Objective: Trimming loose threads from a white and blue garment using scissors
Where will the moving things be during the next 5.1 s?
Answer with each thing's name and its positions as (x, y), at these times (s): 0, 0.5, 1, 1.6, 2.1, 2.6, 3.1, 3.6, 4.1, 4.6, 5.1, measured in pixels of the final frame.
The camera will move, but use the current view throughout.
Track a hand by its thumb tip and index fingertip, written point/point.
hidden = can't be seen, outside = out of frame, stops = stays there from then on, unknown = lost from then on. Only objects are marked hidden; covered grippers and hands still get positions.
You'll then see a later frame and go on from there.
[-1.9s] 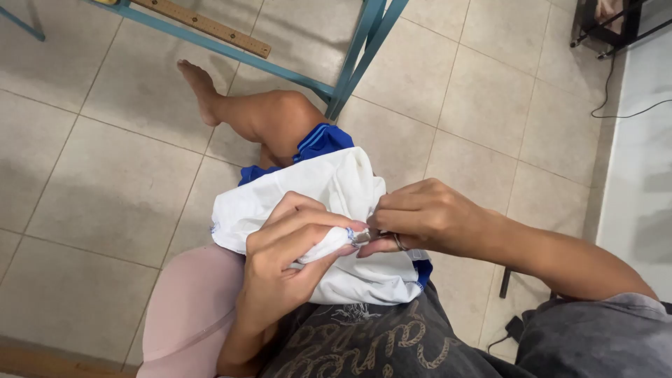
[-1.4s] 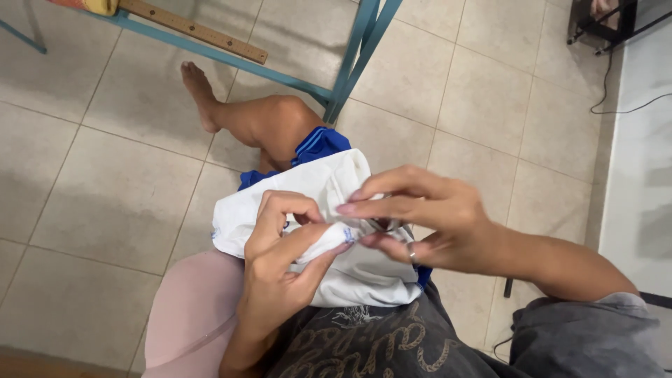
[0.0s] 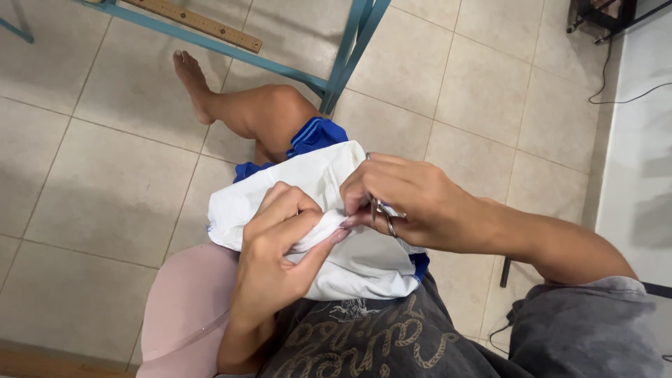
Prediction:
white and blue garment: (315, 184) (316, 182) (320, 216) (312, 175) (316, 182) (318, 182) (323, 181) stops
small metal scissors: (384, 214) (390, 211) (384, 187) (367, 187) (375, 241) (381, 239) (382, 236) (387, 232) (389, 237) stops
left hand: (346, 224)/(318, 240) (350, 220)/(333, 212) (349, 228)/(328, 234) (349, 236)/(336, 228) (342, 225)/(343, 216) (343, 224)/(347, 218) (344, 220)/(348, 216) (351, 231)/(349, 226) (349, 233)/(353, 229) stops
right hand: (349, 216)/(354, 217) (353, 212)/(350, 209) (350, 216)/(366, 196) (348, 223)/(349, 204) (376, 287)/(372, 242) (380, 279)/(358, 231) (387, 272)/(361, 225) (387, 272)/(372, 242) (392, 288)/(383, 268) (379, 276)/(388, 259) (388, 288)/(358, 260)

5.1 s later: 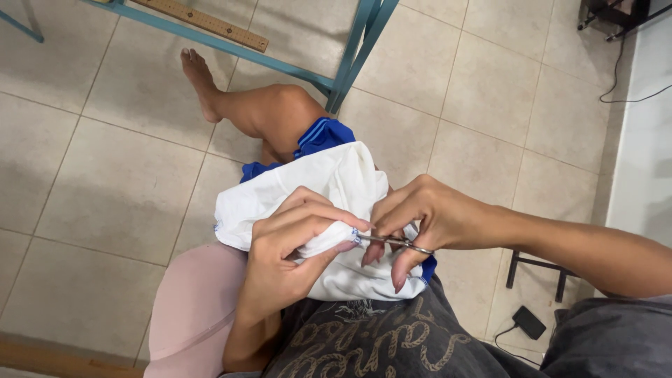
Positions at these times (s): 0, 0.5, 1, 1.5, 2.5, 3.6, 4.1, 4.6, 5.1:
white and blue garment: (331, 187) (333, 187) (334, 186) (336, 186) (333, 192) (325, 194) (326, 196) (326, 200) (324, 189)
small metal scissors: (397, 242) (396, 240) (396, 242) (396, 234) (384, 218) (396, 200) (402, 179) (391, 172) (403, 221)
left hand: (360, 237)/(364, 233) (361, 237)/(365, 233) (362, 237)/(370, 233) (359, 232)/(363, 226) (351, 225)/(331, 238) (336, 227)/(333, 222) (352, 234)/(348, 227) (351, 237)/(339, 228) (344, 227)/(347, 214)
right hand: (395, 292)/(365, 263) (384, 279)/(393, 261) (389, 288)/(396, 263) (394, 279)/(390, 245) (362, 216)/(359, 199) (362, 232)/(348, 202) (369, 205)/(371, 185) (361, 192)/(363, 179) (395, 250)/(388, 224)

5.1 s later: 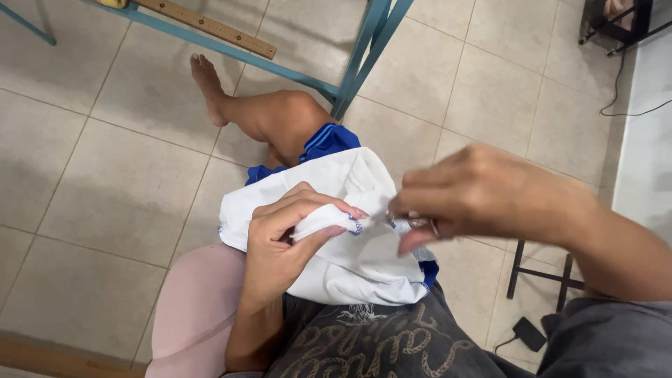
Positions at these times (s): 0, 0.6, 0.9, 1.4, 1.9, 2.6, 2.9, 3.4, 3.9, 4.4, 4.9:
white and blue garment: (331, 187) (336, 188) (337, 191) (336, 193) (334, 193) (337, 191) (340, 192) (336, 193) (329, 182) (330, 195) (318, 174)
small metal scissors: (407, 220) (389, 227) (384, 227) (383, 229) (388, 231) (390, 222) (371, 228) (394, 195) (401, 203) (404, 203) (352, 84)
left hand: (350, 225)/(353, 213) (353, 226)/(359, 214) (360, 237)/(360, 224) (362, 242)/(364, 230) (364, 243)/(365, 233) (350, 228)/(339, 222) (348, 226)/(335, 230) (343, 223)/(336, 228) (325, 213)/(328, 218) (330, 229)/(329, 225) (364, 167)/(363, 167)
right hand: (399, 249)/(392, 223) (397, 262)/(399, 225) (391, 251)/(405, 224) (393, 240)/(416, 222) (395, 246)/(422, 225) (368, 229)/(350, 214) (357, 212)/(361, 206) (362, 204)/(356, 185) (364, 229)/(344, 191) (379, 239)/(355, 203) (333, 94)/(334, 84)

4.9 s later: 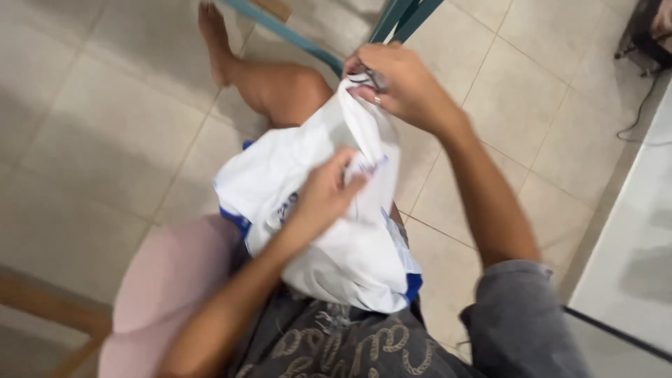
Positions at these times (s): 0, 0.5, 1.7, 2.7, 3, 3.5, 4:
white and blue garment: (315, 173) (327, 170) (325, 167) (329, 167) (334, 159) (342, 161) (344, 161)
small metal scissors: (370, 81) (351, 208) (335, 220) (340, 225) (343, 229) (363, 229) (365, 238)
left hand: (366, 174)/(365, 173) (305, 171)/(301, 146) (319, 205)/(317, 197) (325, 213)/(325, 204) (336, 198)/(342, 207) (345, 209)/(350, 205) (345, 217)/(347, 205)
right hand: (346, 88)/(349, 77) (324, 207)/(328, 192) (320, 238)/(319, 243) (326, 238)/(321, 248) (328, 241)/(318, 246) (360, 256)/(332, 247) (362, 266)/(333, 257)

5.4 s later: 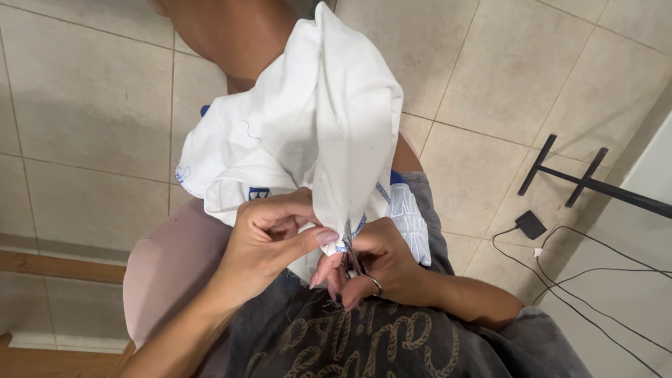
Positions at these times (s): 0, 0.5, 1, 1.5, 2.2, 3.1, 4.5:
small metal scissors: (352, 257) (348, 259) (349, 263) (351, 266) (351, 270) (350, 271) (387, 240)
left hand: (332, 233)/(336, 225) (334, 232)/(337, 243) (333, 231)/(335, 231) (329, 231)/(330, 225) (332, 243)/(337, 247) (324, 232)/(336, 222) (296, 234)/(297, 223)
right hand: (347, 307)/(319, 283) (329, 304)/(316, 281) (343, 310)/(320, 290) (344, 319)/(320, 294) (333, 321)/(316, 288) (323, 313)/(318, 277) (349, 216)/(355, 219)

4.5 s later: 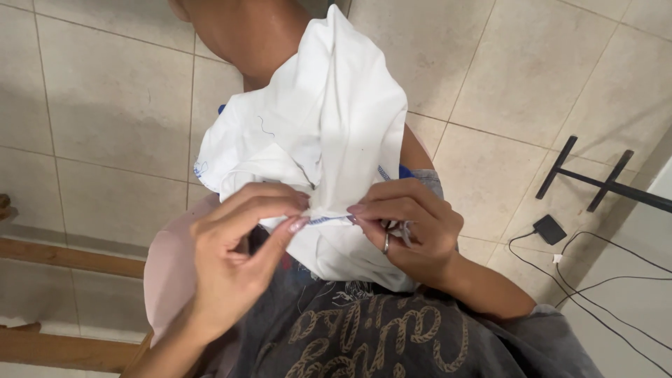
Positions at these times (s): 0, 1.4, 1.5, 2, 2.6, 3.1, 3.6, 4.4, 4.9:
small metal scissors: (393, 231) (367, 273) (367, 273) (368, 272) (370, 268) (371, 282) (371, 279) (379, 263) (422, 270)
left hand: (304, 223)/(305, 212) (338, 242)/(344, 240) (336, 242)/(343, 240) (338, 244)/(345, 241) (338, 250)/(352, 245) (335, 250)/(344, 248) (336, 256)/(350, 247) (386, 270)/(348, 240) (324, 264)/(319, 269)
right hand: (356, 207)/(361, 209) (352, 332)/(341, 288) (352, 330)/(341, 287) (353, 325)/(341, 286) (346, 317)/(354, 302) (369, 344)/(354, 315) (364, 337)/(353, 310) (351, 281)/(368, 264) (383, 256)/(398, 257)

